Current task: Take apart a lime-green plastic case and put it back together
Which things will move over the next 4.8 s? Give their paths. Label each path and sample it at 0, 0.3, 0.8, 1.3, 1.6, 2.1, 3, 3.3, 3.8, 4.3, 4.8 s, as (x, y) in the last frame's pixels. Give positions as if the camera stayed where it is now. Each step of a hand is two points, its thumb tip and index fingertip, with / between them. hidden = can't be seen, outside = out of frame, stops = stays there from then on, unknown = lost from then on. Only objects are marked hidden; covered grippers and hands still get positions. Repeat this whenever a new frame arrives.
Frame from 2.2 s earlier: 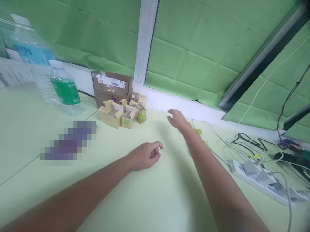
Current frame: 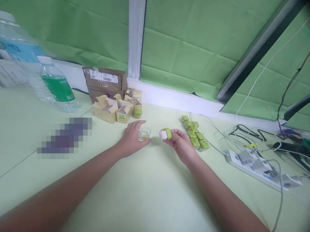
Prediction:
lime-green plastic case lid: (168, 133) (161, 135) (161, 137) (162, 136) (162, 137) (162, 137) (169, 134) (166, 135) (169, 133) (157, 142) (156, 140)
small white cylinder insert: (163, 135) (156, 136) (156, 140) (156, 139) (156, 139) (154, 139) (154, 146) (155, 142) (153, 135) hidden hidden
left hand: (149, 138)/(146, 123) (160, 140)/(157, 132) (156, 143)/(162, 135) (156, 144)/(164, 133) (158, 143)/(165, 134) (157, 145)/(162, 136) (153, 149)/(156, 145) (154, 144)/(158, 143) (152, 139)/(155, 135) (160, 146)/(165, 134) (159, 146)/(162, 133)
right hand: (170, 130)/(170, 133) (164, 135)/(166, 135) (157, 140)/(156, 131) (160, 139)/(157, 131) (159, 139)/(157, 132) (157, 141)/(155, 133) (167, 132)/(168, 129) (165, 133)/(167, 129) (167, 131)/(169, 128) (162, 135)/(157, 139) (162, 137)/(160, 139)

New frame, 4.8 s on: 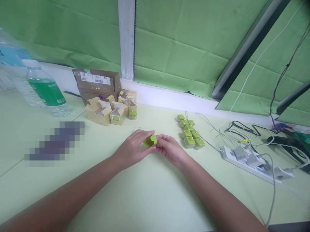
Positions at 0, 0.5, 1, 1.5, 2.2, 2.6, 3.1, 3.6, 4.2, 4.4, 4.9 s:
lime-green plastic case lid: (150, 140) (151, 141) (152, 140) (153, 142) (161, 143) (163, 142) (161, 143) (153, 143) stops
small yellow clip: hidden hidden hidden hidden (150, 144) (145, 145) (137, 144) stops
left hand: (154, 146)/(156, 133) (155, 148)/(155, 133) (151, 143)/(154, 139) (150, 144)/(155, 137) (147, 143)/(148, 145) (143, 144)/(143, 148) (136, 140)/(130, 148) (135, 131)/(132, 137) (125, 122)/(110, 127) (126, 124)/(113, 129) (127, 124)/(124, 123)
right hand: (155, 137)/(154, 140) (154, 140)/(153, 139) (154, 139)/(154, 138) (152, 140)/(150, 139) (159, 136)/(159, 138) (160, 138)/(159, 136) (160, 140)/(158, 138) (154, 143)/(154, 140) (171, 135)/(181, 136) (170, 137)/(179, 137) (174, 138)/(176, 136)

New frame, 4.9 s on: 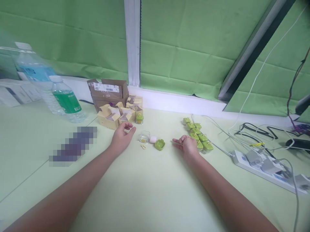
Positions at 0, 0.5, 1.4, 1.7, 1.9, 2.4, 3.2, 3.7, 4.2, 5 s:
lime-green plastic case lid: (159, 144) (159, 144) (160, 145) (163, 141) (161, 142) (159, 145) (158, 147) (156, 149) stops
small yellow clip: (143, 146) (143, 146) (145, 141) (146, 140) (147, 137) (149, 140) (154, 145) hidden hidden hidden
left hand: (135, 128)/(132, 127) (140, 135)/(139, 136) (145, 143)/(145, 148) (148, 140)/(149, 144) (148, 138)/(144, 145) (147, 138)/(146, 149) (152, 147)/(157, 145) (152, 150)/(155, 152) (154, 151)/(153, 153) (152, 152)/(151, 155)
right hand: (181, 141)/(182, 139) (178, 141)/(181, 140) (160, 150)/(162, 143) (163, 147)/(164, 140) (162, 149)/(162, 139) (160, 152)/(159, 142) (158, 154)/(156, 144) (156, 157)/(153, 145) stops

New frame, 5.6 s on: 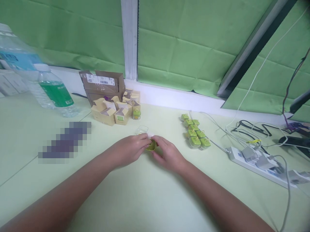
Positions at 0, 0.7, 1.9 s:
left hand: (147, 147)/(151, 149) (150, 142)/(154, 145) (150, 141)/(151, 146)

